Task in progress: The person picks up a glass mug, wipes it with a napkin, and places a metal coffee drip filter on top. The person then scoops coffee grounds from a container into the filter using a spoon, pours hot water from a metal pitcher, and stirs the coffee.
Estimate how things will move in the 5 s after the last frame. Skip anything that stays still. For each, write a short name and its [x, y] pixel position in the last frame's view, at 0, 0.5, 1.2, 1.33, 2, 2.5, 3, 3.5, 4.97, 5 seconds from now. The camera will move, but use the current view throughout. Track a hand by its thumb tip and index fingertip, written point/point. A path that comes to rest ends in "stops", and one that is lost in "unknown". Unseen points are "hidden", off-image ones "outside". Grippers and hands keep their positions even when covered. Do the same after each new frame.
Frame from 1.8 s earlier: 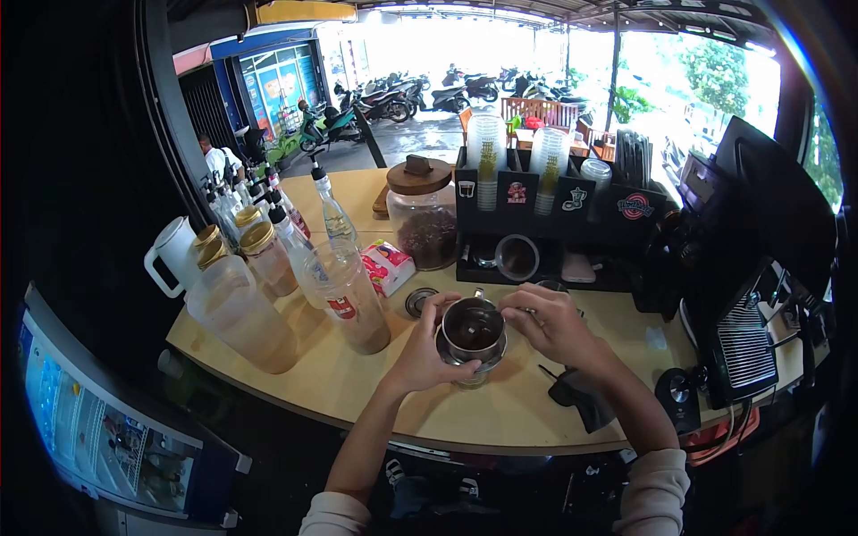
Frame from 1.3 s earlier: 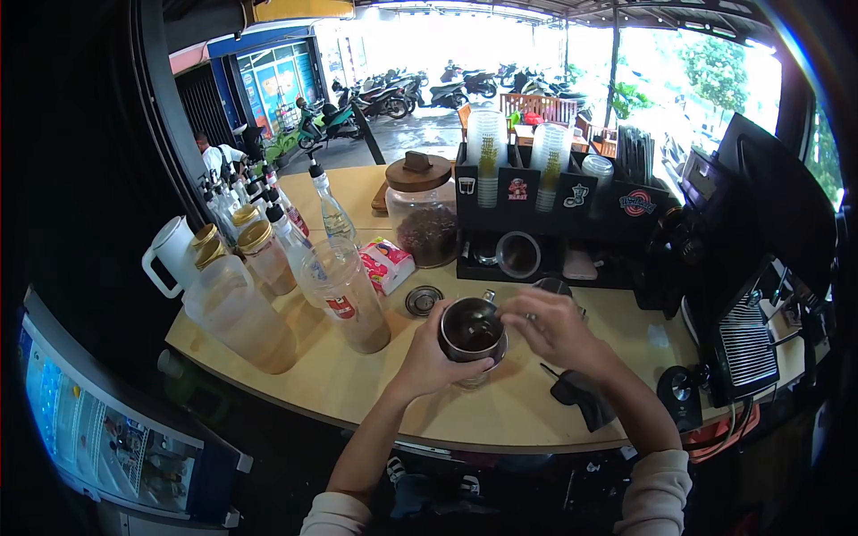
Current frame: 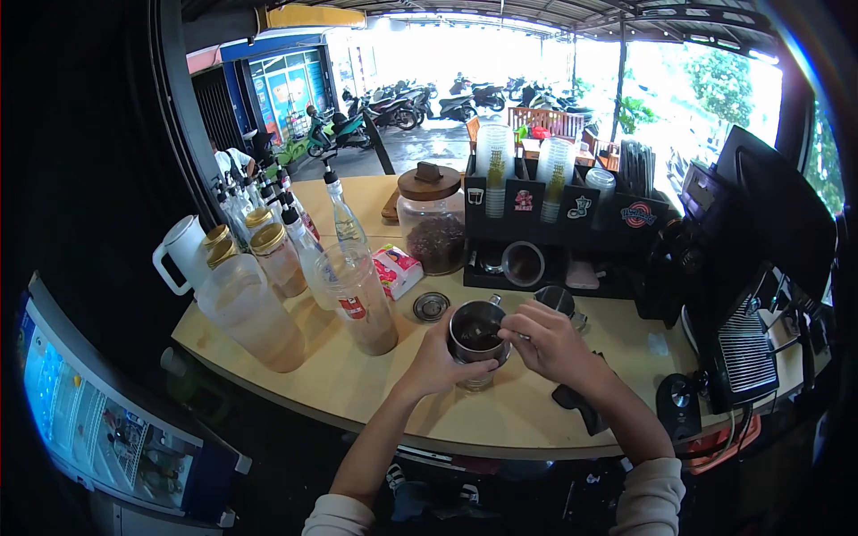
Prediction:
metal spoon: [499, 334] [498, 327] [498, 332] [496, 334] [513, 323] [512, 323] [497, 333] [505, 328] [510, 320] [507, 322]
left hand: [495, 366]/[478, 311] [495, 365]/[458, 306] [498, 361]/[476, 303] [495, 363]/[477, 299] [490, 361]/[482, 293] [488, 361]/[477, 295] [493, 355]/[464, 299] [488, 354]/[462, 296] [494, 356]/[471, 295] [494, 356]/[470, 295]
right hand: [499, 339]/[507, 328] [501, 332]/[504, 324] [503, 345]/[505, 335] [503, 351]/[505, 339] [516, 338]/[512, 325] [524, 325]/[513, 323] [512, 325]/[504, 323] stops

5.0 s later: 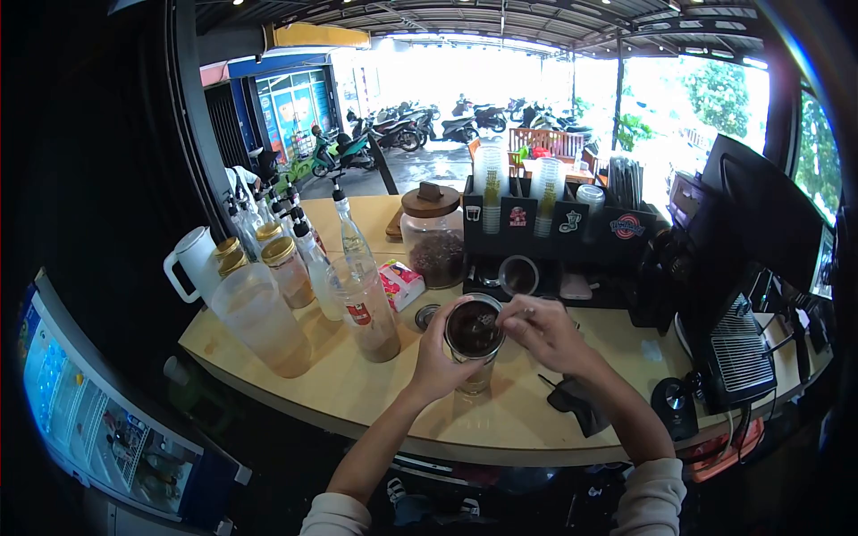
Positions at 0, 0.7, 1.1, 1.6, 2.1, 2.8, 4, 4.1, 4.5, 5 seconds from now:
metal spoon: [499, 320] [494, 319] [494, 323] [504, 314] [502, 314] [490, 312] [489, 304] [482, 314] [490, 312] [490, 328]
right hand: [505, 322]/[501, 319] [505, 313]/[498, 317] [501, 314]/[497, 317] [508, 313]/[503, 316] [506, 315]/[505, 318] [495, 314]/[494, 310] [483, 307]/[484, 311] [487, 307]/[485, 311] [498, 310]/[493, 312] [498, 323]/[493, 326]

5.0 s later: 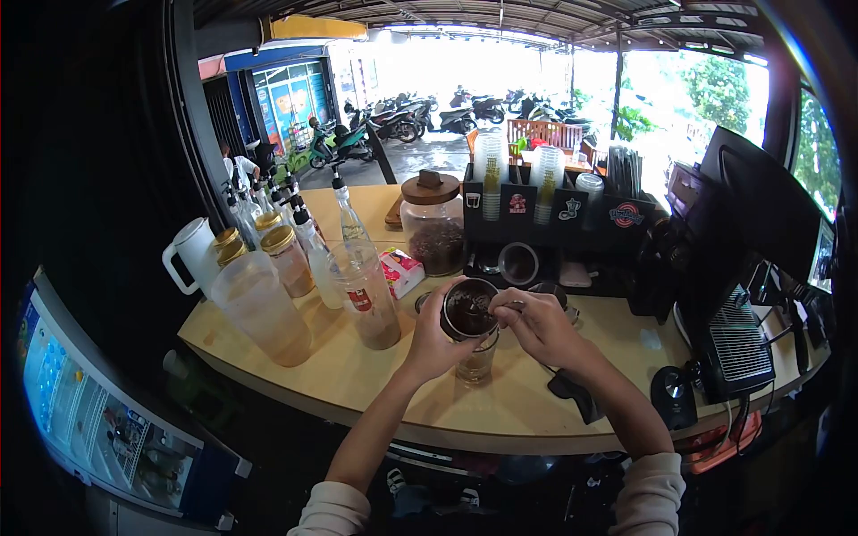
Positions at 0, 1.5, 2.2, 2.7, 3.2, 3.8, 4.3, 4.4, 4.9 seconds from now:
metal spoon: [492, 311] [521, 296] [506, 322] [493, 306] [484, 301] [477, 285] [469, 287] stops
left hand: [486, 336]/[462, 278] [489, 340]/[477, 281] [492, 336]/[472, 281] [493, 340]/[467, 289] [486, 329]/[462, 283] [472, 298]/[469, 290] [464, 289]/[456, 286] [464, 289]/[455, 285] [468, 295]/[460, 292]
right hand: [500, 306]/[494, 309] [543, 273]/[533, 288] [507, 338]/[503, 329] [497, 292]/[496, 297] [477, 307]/[480, 301] [488, 298]/[487, 288] [479, 323]/[482, 312] [479, 323]/[482, 312] [525, 279]/[506, 286]

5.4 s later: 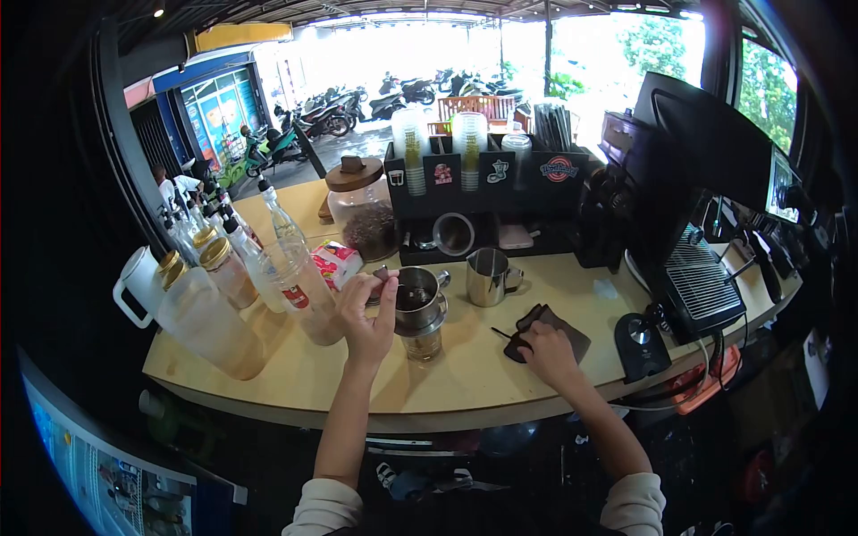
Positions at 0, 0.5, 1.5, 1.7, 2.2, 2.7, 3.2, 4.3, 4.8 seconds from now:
metal spoon: [397, 283] [389, 275] [368, 274] stops
small metal pitcher: [487, 277] [487, 277] [444, 231] [436, 233] [427, 237] [422, 235] [418, 234] [407, 232] [400, 230]
left hand: [394, 279]/[394, 276] [388, 272]/[385, 274] [364, 269]/[358, 270] [365, 270]/[358, 271] [368, 271]/[359, 272] [369, 270]/[362, 271] [369, 270]/[362, 272] [366, 268]/[357, 270] [365, 269]/[356, 269]
right hand: [522, 350]/[524, 337] [515, 285]/[523, 278] [460, 205]/[477, 204] [450, 210]/[467, 206] [438, 218]/[457, 211] [435, 218]/[450, 212] [432, 219]/[447, 211] [429, 222]/[447, 213] [425, 221]/[443, 211]

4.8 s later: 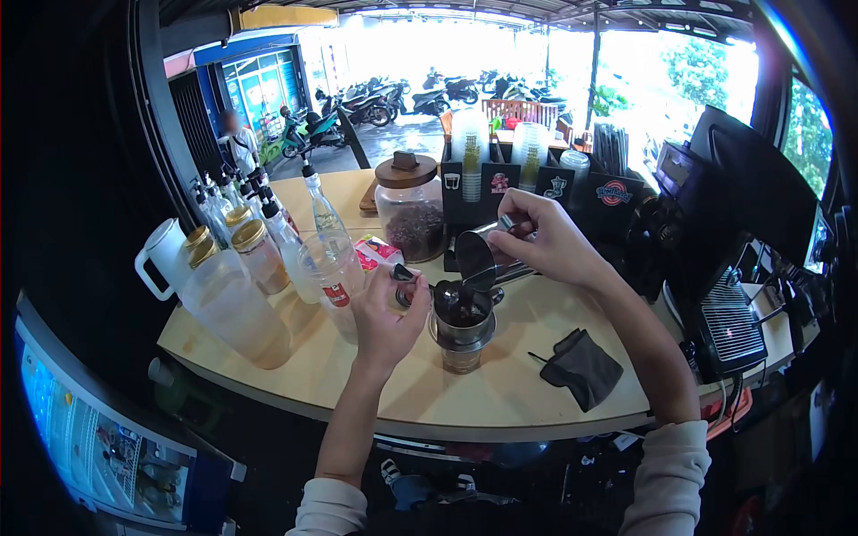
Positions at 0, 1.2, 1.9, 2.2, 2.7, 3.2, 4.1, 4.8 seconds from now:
metal spoon: [426, 284] [426, 284] [441, 285] [453, 291] [469, 304] [473, 315] stops
small metal pitcher: [488, 256] [505, 259] [534, 307] [525, 313] [529, 299] stops
left hand: [422, 280]/[412, 279] [423, 280]/[411, 281] [443, 290]/[441, 285] [452, 298]/[452, 288] [474, 309]/[473, 300] [482, 328]/[468, 305] [485, 339]/[461, 303] [486, 340]/[460, 303]
right hand: [494, 239]/[512, 229] [513, 241]/[530, 231] [556, 283]/[564, 289] [552, 296]/[557, 302] [536, 303]/[540, 273] [487, 326]/[477, 306] [486, 318]/[483, 308] [481, 325]/[481, 311]

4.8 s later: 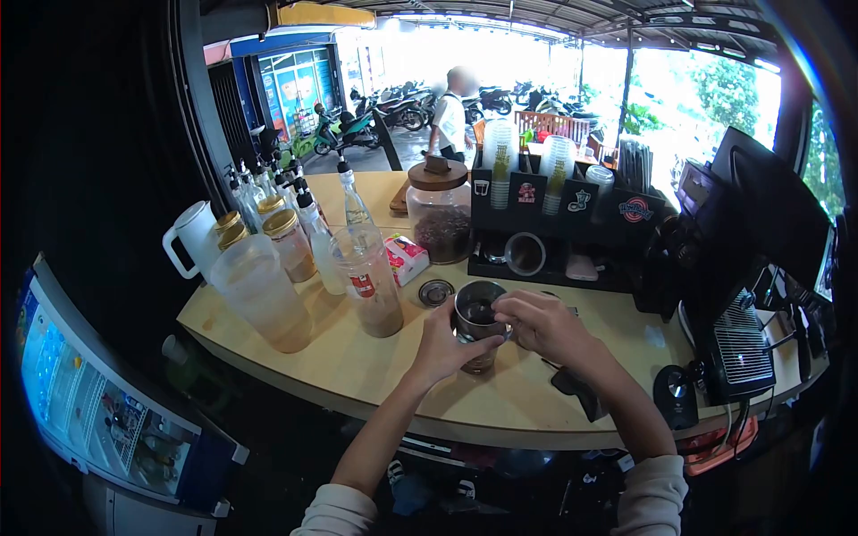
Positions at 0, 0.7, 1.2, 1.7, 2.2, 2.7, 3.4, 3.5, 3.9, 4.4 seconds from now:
metal coffee drip filter: [480, 312] [471, 313] [469, 313] [472, 307] [466, 302] [466, 304] [472, 294] stops
metal spoon: [492, 312] hidden hidden [469, 299] [470, 298] [471, 304] [474, 292] [481, 286] [477, 290] [490, 288]
left hand: [502, 339]/[481, 302] [490, 344]/[475, 301] [482, 345]/[469, 288] [483, 342]/[467, 279] [488, 332]/[462, 279] [485, 332]/[464, 282] [473, 331]/[471, 262] stops
right hand: [499, 322]/[500, 309] [465, 312]/[462, 295] [454, 302]/[463, 293] [477, 312]/[478, 302] [477, 313]/[476, 303] [481, 327]/[474, 312] [485, 304]/[481, 297] [493, 296]/[488, 291] [487, 301]/[483, 295] [500, 300]/[492, 295]

